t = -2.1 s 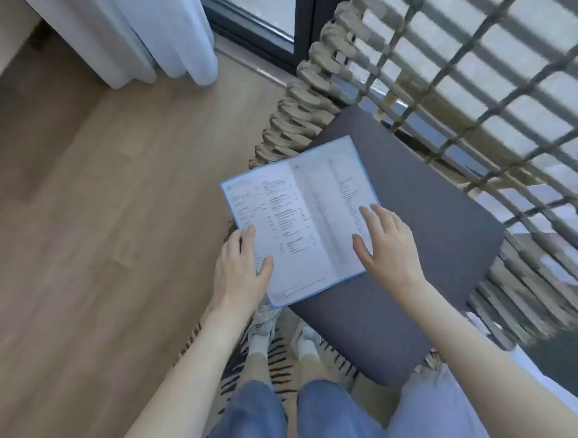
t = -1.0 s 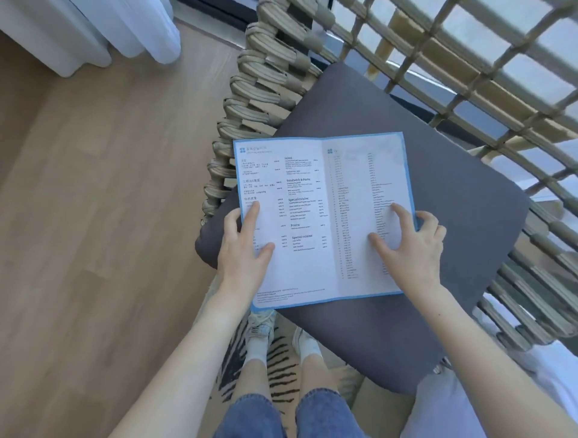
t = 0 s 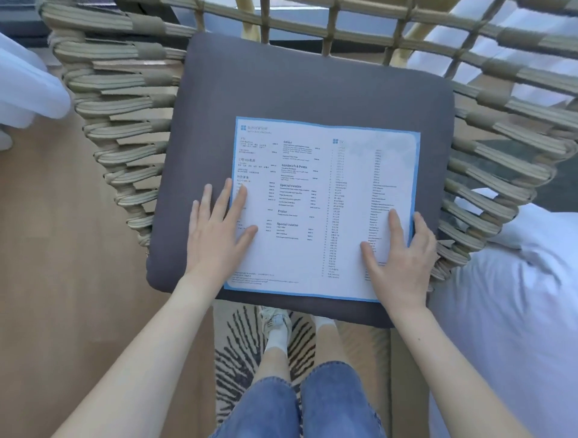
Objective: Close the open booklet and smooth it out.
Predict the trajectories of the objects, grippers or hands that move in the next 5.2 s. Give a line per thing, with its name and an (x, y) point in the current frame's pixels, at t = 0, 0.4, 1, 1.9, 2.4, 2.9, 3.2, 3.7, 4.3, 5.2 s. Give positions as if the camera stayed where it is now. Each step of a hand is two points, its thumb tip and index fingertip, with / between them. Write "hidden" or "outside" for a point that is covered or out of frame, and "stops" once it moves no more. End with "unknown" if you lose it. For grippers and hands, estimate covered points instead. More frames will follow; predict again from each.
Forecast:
white booklet with blue border: (323, 210) (322, 211) (324, 212) (321, 214) (322, 211) (382, 212) (366, 212) (356, 215) (354, 214) (354, 221)
left hand: (251, 225)/(239, 187) (250, 225)/(240, 191) (248, 224)/(240, 191) (250, 225)/(239, 188) (286, 226)/(283, 178) (381, 230)/(398, 167) (397, 234)/(390, 195) (399, 242)/(384, 210) (404, 241)/(380, 204) (353, 163)/(353, 136)
right hand: (369, 241)/(397, 213) (371, 242)/(396, 212) (371, 242)/(394, 213) (371, 249)/(402, 211) (362, 247)/(394, 211) (417, 233)/(427, 203) (439, 232)/(447, 208) (440, 233)/(450, 207) (433, 233)/(447, 208) (364, 164)/(374, 134)

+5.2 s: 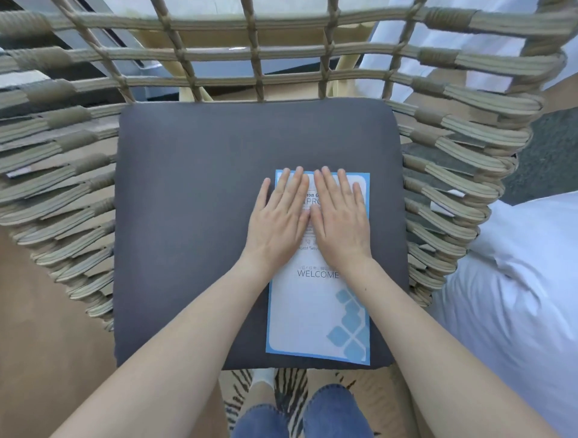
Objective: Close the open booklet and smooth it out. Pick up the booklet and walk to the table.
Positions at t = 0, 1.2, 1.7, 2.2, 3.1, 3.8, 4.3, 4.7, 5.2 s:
white booklet with blue border: (319, 266) (319, 263) (319, 251) (319, 253) (319, 261) (324, 333) hidden hidden hidden
left hand: (304, 207)/(301, 178) (276, 224)/(271, 186) (300, 301)/(300, 268) (282, 301)/(276, 264) (292, 275)/(281, 234) (283, 353)/(281, 281) unknown
right hand: (316, 204)/(321, 172) (353, 231)/(367, 193) (311, 286)/(317, 256) (342, 298)/(355, 262) (343, 271)/(359, 238) (372, 341)/(378, 281) unknown

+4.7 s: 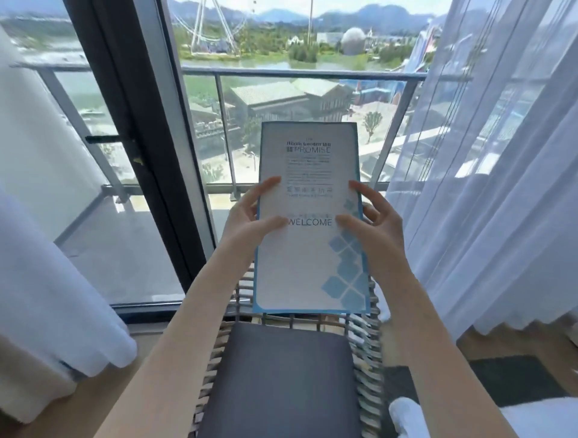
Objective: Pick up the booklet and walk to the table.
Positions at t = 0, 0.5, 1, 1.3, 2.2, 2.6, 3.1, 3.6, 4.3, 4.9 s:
white booklet with blue border: (311, 217) (251, 217) outside outside hidden hidden hidden hidden hidden hidden
left hand: (287, 225)/(282, 184) (227, 227)/(213, 184) outside outside unknown
right hand: (335, 223)/(347, 184) (277, 218)/(284, 179) (27, 308)/(5, 259) outside unknown

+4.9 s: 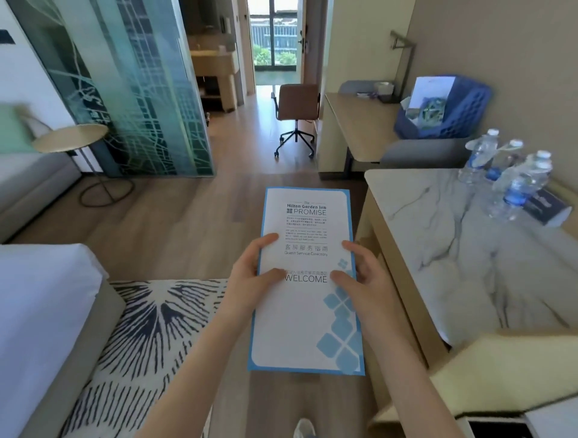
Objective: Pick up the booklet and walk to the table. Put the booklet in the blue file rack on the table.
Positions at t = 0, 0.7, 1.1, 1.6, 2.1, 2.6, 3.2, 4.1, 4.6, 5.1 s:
white booklet with blue border: (307, 275) (300, 140) (324, 113) (356, 92) (385, 99) (401, 95) (430, 81) (431, 103) stops
left hand: (283, 273)/(277, 239) (289, 138)/(289, 124) (315, 109)/(319, 99) (349, 88)/(354, 79) (379, 97)/(388, 89) (399, 94)/(409, 85) (416, 84)/(428, 69) (415, 110)/(424, 98) (415, 114)/(422, 100) (416, 115)/(423, 101)
right hand: (332, 275)/(341, 246) (313, 141)/(319, 128) (335, 117)/(342, 107) (365, 96)/(373, 88) (390, 104)/(399, 95) (404, 98)/(414, 91) (433, 91)/(446, 80) (433, 113)/(443, 102) stops

